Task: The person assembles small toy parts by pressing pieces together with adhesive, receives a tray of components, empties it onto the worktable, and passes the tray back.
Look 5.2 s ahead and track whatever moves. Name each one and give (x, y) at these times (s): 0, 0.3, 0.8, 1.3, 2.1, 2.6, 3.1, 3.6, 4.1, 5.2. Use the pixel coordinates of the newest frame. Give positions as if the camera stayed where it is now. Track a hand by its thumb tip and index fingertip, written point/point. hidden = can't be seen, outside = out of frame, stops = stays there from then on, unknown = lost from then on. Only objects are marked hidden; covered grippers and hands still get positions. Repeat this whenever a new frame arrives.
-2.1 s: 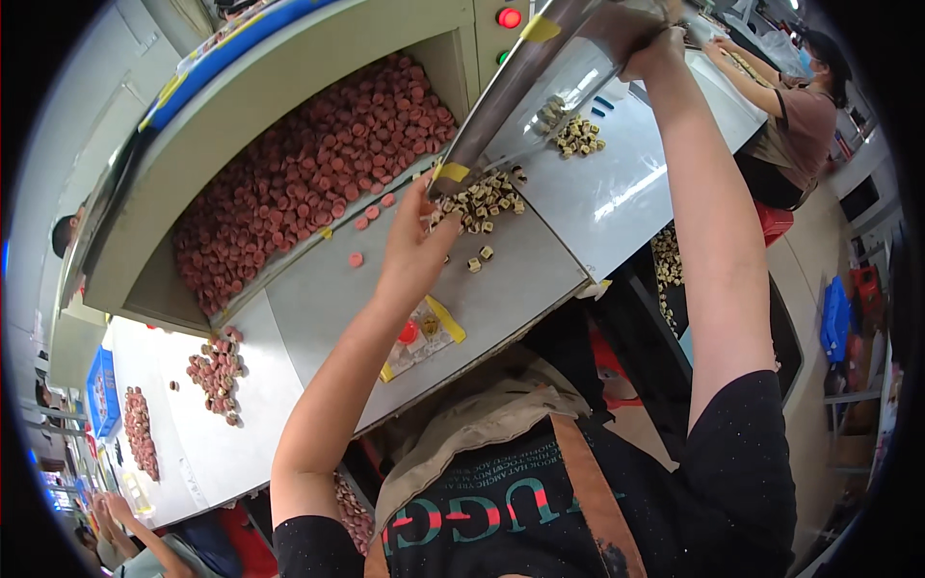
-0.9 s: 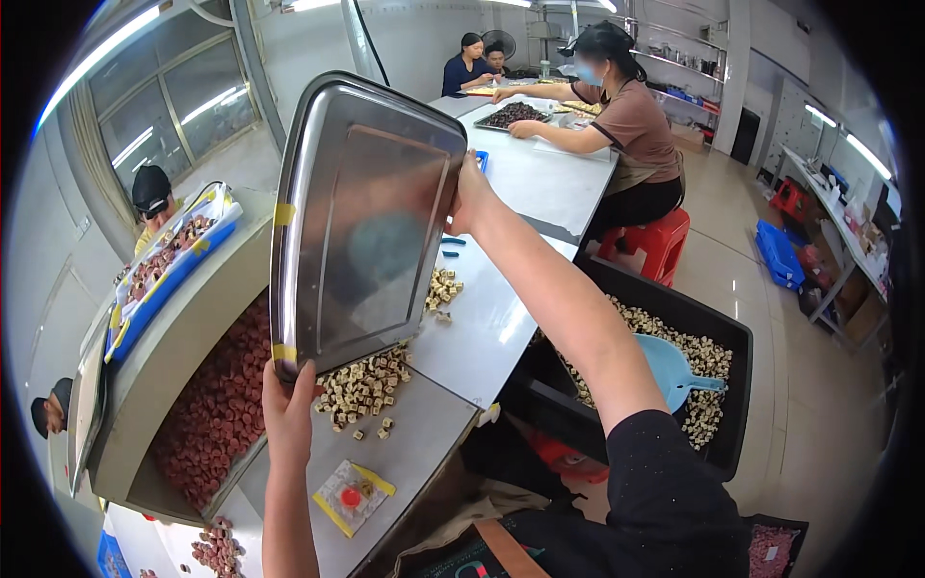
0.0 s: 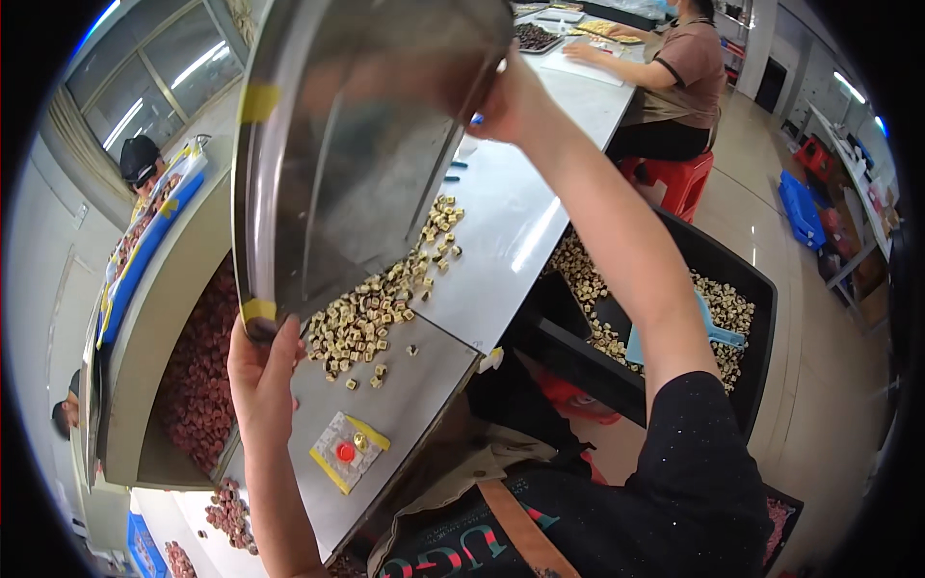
metal tray with yellow tape: (361, 144) (529, 168) (628, 180) (582, 115) (567, 98) stops
left hand: (291, 322)/(282, 310) (339, 306)/(333, 287) (489, 235)/(513, 173) (235, 391)/(222, 370) (266, 478)/(248, 457) outside (283, 565)/(271, 552) (269, 420)/(261, 408) (272, 398)/(265, 384) (274, 449)/(260, 436)
right hand: (509, 39)/(454, 60) (656, 103)/(609, 100) (729, 233)/(714, 227) (615, 127)/(617, 125) (568, 241)/(567, 253) (457, 496)/(450, 489) (371, 481)/(347, 477) (286, 409)/(275, 399) (301, 362)/(294, 356) (334, 411)/(315, 404)

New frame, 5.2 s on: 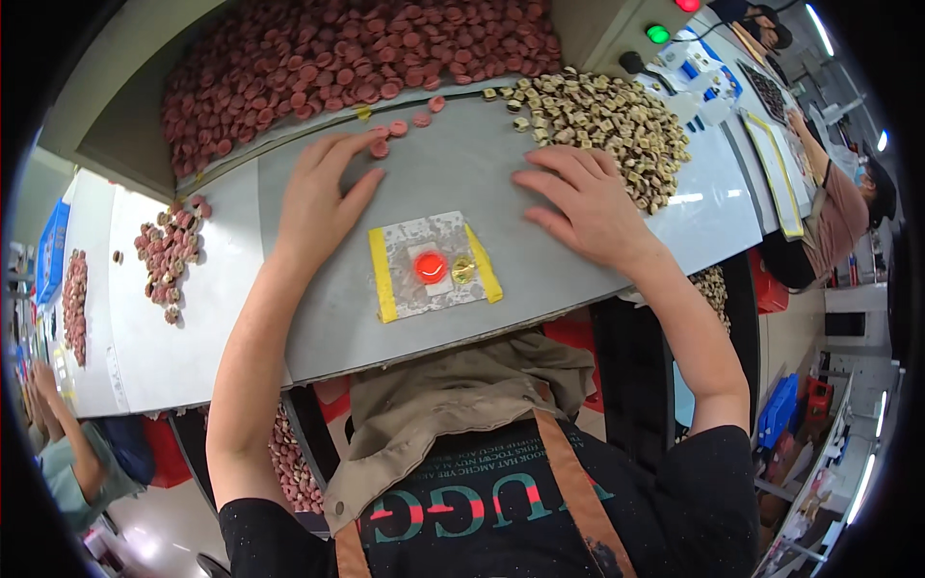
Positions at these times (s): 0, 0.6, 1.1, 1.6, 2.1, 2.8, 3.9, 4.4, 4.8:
pink toy cap: (379, 149) (358, 168) (323, 264) (335, 290) (330, 290) (345, 289) (387, 310) hidden hidden
cream and brown toy piece: hidden hidden (471, 206) (456, 215) (389, 291) (380, 272) (397, 312) hidden hidden
left hand: (375, 174)/(378, 137) (370, 177)/(364, 161) (294, 265)/(320, 235) (309, 298)/(335, 262) (314, 296)/(327, 264) (327, 297)/(343, 274) (398, 332)/(358, 272) (316, 311)/(311, 266) (205, 190)/(197, 170)
right hand: (543, 201)/(531, 170) (493, 136)/(485, 122) (476, 218)/(463, 199) (465, 221)/(461, 205) (402, 296)/(389, 279) (385, 275)/(376, 260) (395, 324)/(376, 301) (397, 360)/(380, 327) (670, 240)/(676, 223)

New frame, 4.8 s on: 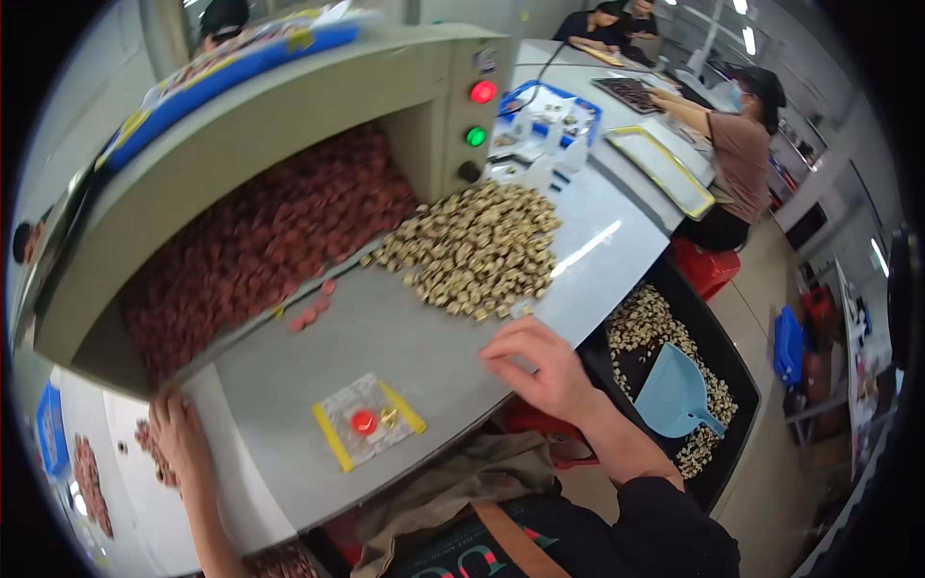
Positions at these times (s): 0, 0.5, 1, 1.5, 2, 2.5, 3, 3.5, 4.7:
white plastic glue bottle: (538, 173) (538, 173) (547, 171) (535, 232) (437, 407) (442, 396) (569, 219) (589, 184) (586, 192)
left hand: (190, 406)/(180, 393) (309, 329)/(314, 309) (302, 335)/(307, 314) (293, 365)/(289, 340) (287, 408)/(284, 394) (290, 397)/(287, 382) (301, 354)/(299, 335) (408, 457)/(419, 483) unknown
right hand: (498, 366)/(494, 354) (650, 213)/(646, 211) (537, 173)/(553, 161) (496, 266)/(499, 246) (392, 459)/(383, 428) (394, 447)/(383, 420) (541, 234)/(545, 213) (581, 189)/(597, 182) (504, 347)/(509, 336)

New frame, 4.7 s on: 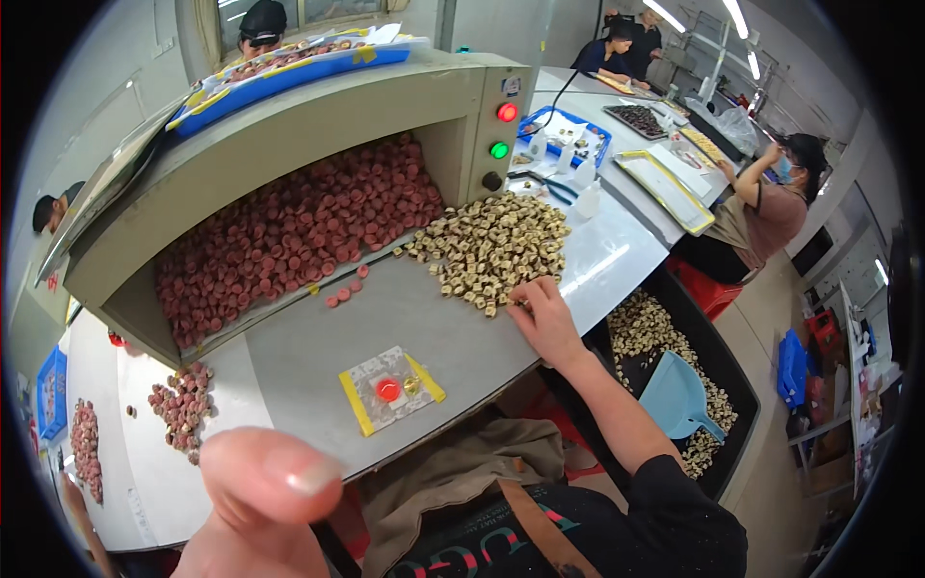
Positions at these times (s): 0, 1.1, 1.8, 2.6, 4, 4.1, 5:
pink toy cap: (331, 301) (341, 294) (350, 337) (364, 392) (381, 399) (390, 395) (406, 405)
cream and brown toy piece: hidden hidden (438, 347) (394, 367) (362, 400) (357, 407) (370, 415)
left hand: outside (358, 292)/(356, 277) (306, 331)/(311, 316) (314, 415)/(327, 395) (322, 420)/(331, 403) (330, 417)/(339, 401) (375, 422)/(345, 392)
right hand: (513, 308)/(517, 298) (488, 318)/(485, 302) (440, 356)/(436, 337) (405, 371)/(396, 360) (366, 404)/(358, 395) (360, 407)/(353, 398) (370, 423)/(359, 410)

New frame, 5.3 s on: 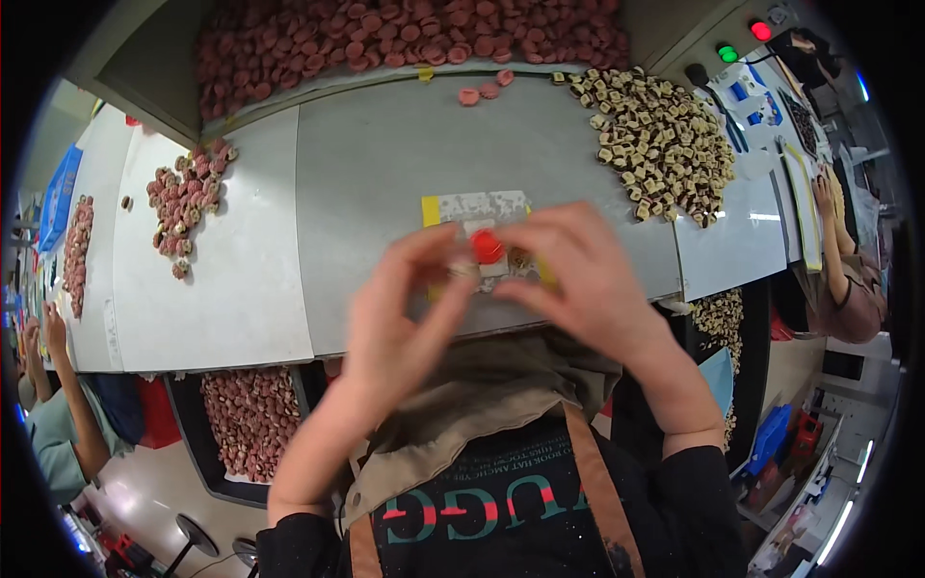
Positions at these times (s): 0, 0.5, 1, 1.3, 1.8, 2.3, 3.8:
pink toy cap: (468, 95) (468, 95) (450, 189) (437, 215) (444, 235) (447, 230) (480, 259)
cream and brown toy piece: hidden hidden (576, 183) (549, 184) (500, 240) (455, 254) (441, 270)
left hand: (455, 274)/(439, 231) (459, 110)/(453, 77) (430, 201)/(438, 176) (382, 223)/(414, 193) (383, 254)/(404, 214) (384, 251)/(407, 214) (447, 288)/(416, 219)
right hand: (524, 268)/(517, 229) (615, 166)/(614, 151) (571, 194)/(571, 174) (568, 194)/(563, 175) (521, 245)/(509, 222) (475, 261)/(460, 243) (446, 275)/(432, 251)

